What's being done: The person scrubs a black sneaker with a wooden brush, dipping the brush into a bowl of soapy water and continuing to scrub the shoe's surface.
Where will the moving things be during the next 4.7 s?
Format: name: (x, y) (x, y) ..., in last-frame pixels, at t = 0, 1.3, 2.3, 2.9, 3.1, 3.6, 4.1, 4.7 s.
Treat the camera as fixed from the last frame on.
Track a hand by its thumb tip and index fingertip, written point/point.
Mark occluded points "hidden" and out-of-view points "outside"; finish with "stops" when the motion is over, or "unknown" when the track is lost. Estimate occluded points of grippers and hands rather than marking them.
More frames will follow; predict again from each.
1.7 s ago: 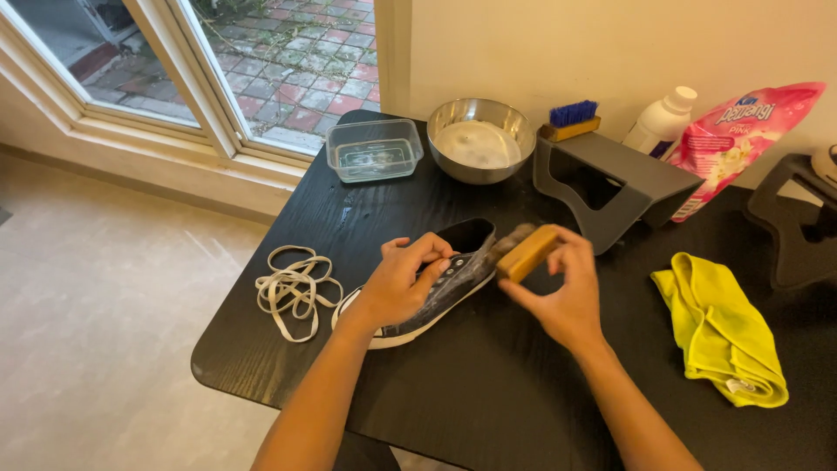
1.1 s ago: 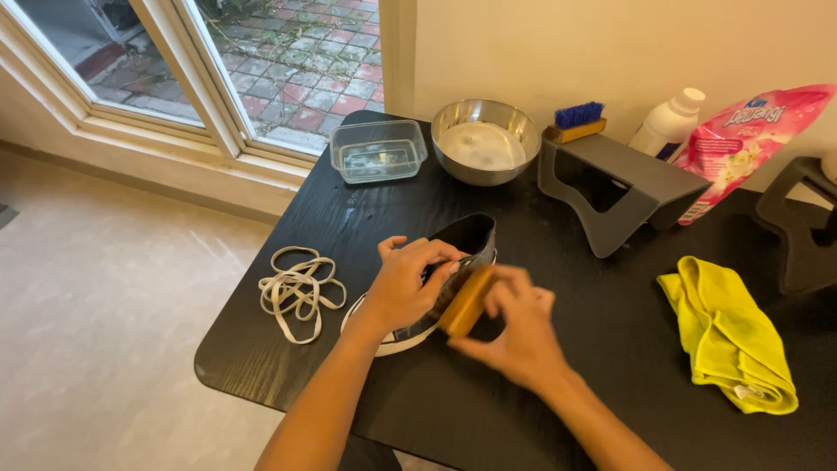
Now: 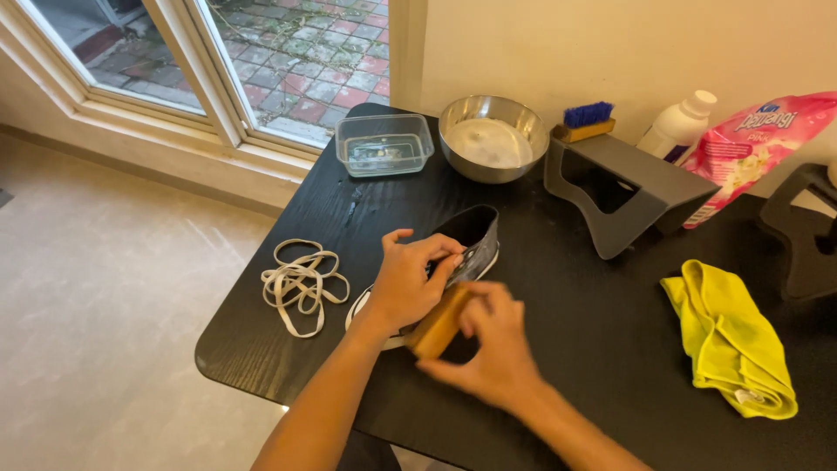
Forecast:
wooden brush with brown bristles: (439, 322) (533, 263) (546, 261) (553, 256) (564, 256) (535, 270) (551, 257) (499, 294)
left hand: (455, 257)/(463, 257) (456, 267)/(460, 267) (456, 275)/(460, 279) (457, 277)/(462, 280) (452, 274)/(458, 279) (454, 273)/(460, 278) (454, 271)/(462, 275) (460, 271)/(466, 273)
right hand: (423, 367)/(472, 337) (508, 297)/(561, 294) (525, 292)/(578, 288) (532, 291)/(591, 283) (543, 287)/(592, 281) (518, 307)/(565, 290) (530, 290)/(579, 284) (488, 338)/(532, 322)

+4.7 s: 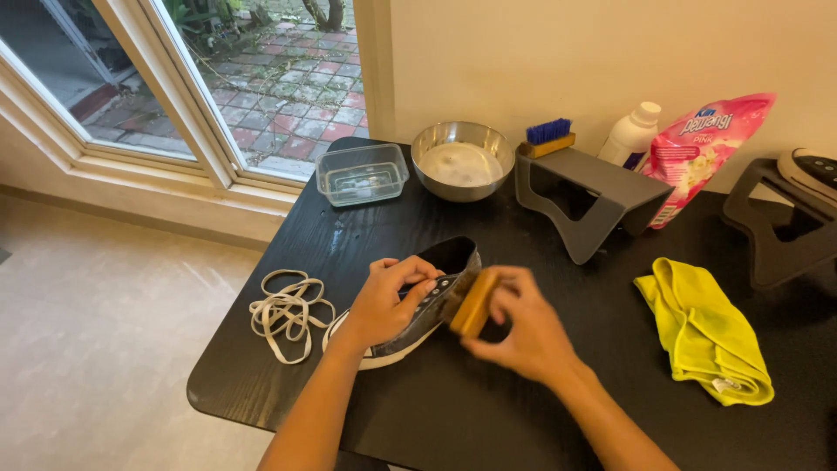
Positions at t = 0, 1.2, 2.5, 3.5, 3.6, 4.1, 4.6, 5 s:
wooden brush with brown bristles: (472, 302) (529, 259) (467, 294) (500, 266) (455, 310) (463, 298) (481, 274) (469, 279)
right hand: (466, 345)/(505, 326) (509, 289)/(557, 286) (451, 341)/(504, 313) (478, 300)/(525, 296) (445, 357)/(492, 331) (455, 344)/(498, 323) (463, 311)/(508, 307) (457, 313)/(495, 318)

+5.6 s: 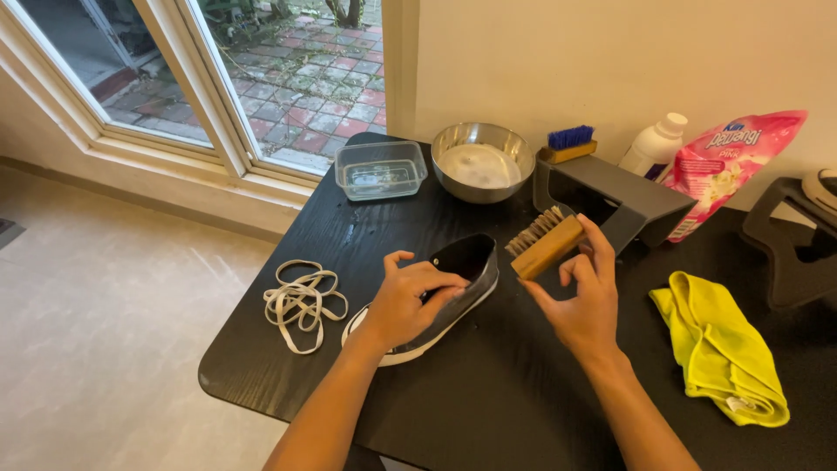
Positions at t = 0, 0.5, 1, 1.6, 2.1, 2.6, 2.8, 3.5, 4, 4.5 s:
wooden brush with brown bristles: (545, 245) (511, 283) (482, 293) (479, 292) (468, 311) (472, 298) (454, 312) (468, 299) (482, 282) (557, 251)
left hand: (460, 289)/(464, 286) (453, 285)/(457, 283) (451, 278)/(453, 276) (453, 274)/(458, 273) (475, 265)/(478, 267) (466, 260)/(465, 262) (465, 262)/(464, 266) (457, 255)/(459, 254) (458, 256)/(461, 254) (462, 273)/(464, 273)
right hand: (528, 277)/(570, 288) (504, 320)/(547, 318) (470, 331)/(512, 327) (457, 321)/(496, 325) (451, 347)/(489, 338) (457, 323)/(492, 324) (439, 348)/(465, 335) (465, 335)/(493, 329) (479, 311)/(506, 317) (533, 285)/(573, 297)

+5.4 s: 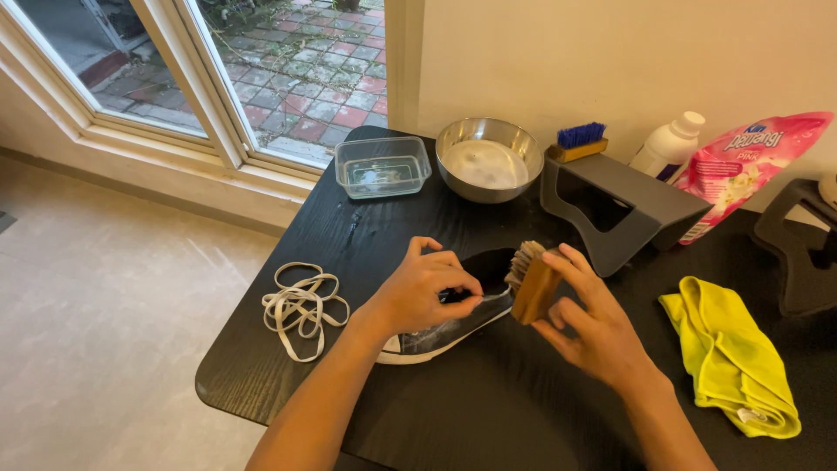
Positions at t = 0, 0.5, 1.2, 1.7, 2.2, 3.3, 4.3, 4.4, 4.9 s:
wooden brush with brown bristles: (532, 283) (563, 268) (506, 263) (558, 228) (563, 231) (540, 275) (529, 280) (536, 276) (523, 288)
left hand: (480, 298)/(479, 296) (478, 296)/(473, 298) (480, 296)/(476, 297) (475, 289)/(472, 294) (481, 297)/(478, 301) (472, 284)/(478, 279) stops
right hand: (530, 316)/(561, 328) (555, 311)/(595, 312) (520, 309)/(543, 276) (553, 273)/(590, 247) (543, 271)/(599, 234) (525, 301)/(553, 262) (506, 313)/(553, 313) (509, 304)/(561, 309) (498, 324)/(554, 325)

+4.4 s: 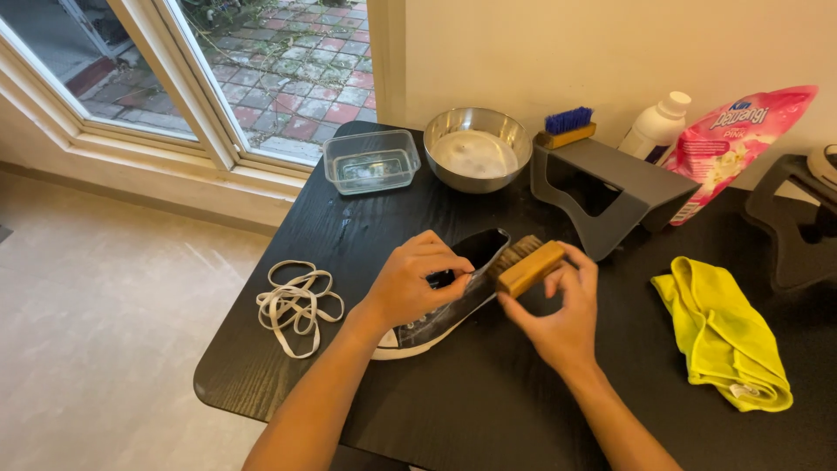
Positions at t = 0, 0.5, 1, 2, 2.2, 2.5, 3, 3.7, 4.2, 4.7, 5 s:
wooden brush with brown bristles: (528, 266) (515, 278) (528, 272) (478, 305) (532, 263) (456, 326) (471, 308) (450, 329) (475, 292) (504, 260) (465, 299)
left hand: (467, 275)/(473, 274) (465, 277)/(472, 275) (465, 279)/(472, 277) (462, 268)/(468, 269) (465, 271)/(469, 270) (463, 269)/(464, 269) (469, 272)/(470, 273) (460, 267)/(464, 263) (457, 257)/(459, 254) stops
right hand: (503, 295)/(554, 298) (492, 315)/(548, 314) (506, 305)/(554, 306) (469, 347)/(513, 336) (509, 295)/(556, 303) (454, 369)/(495, 352) (461, 345)/(501, 344) (446, 373)/(486, 361) (460, 322)/(497, 331) (486, 295)/(521, 311) (455, 327)/(497, 325)

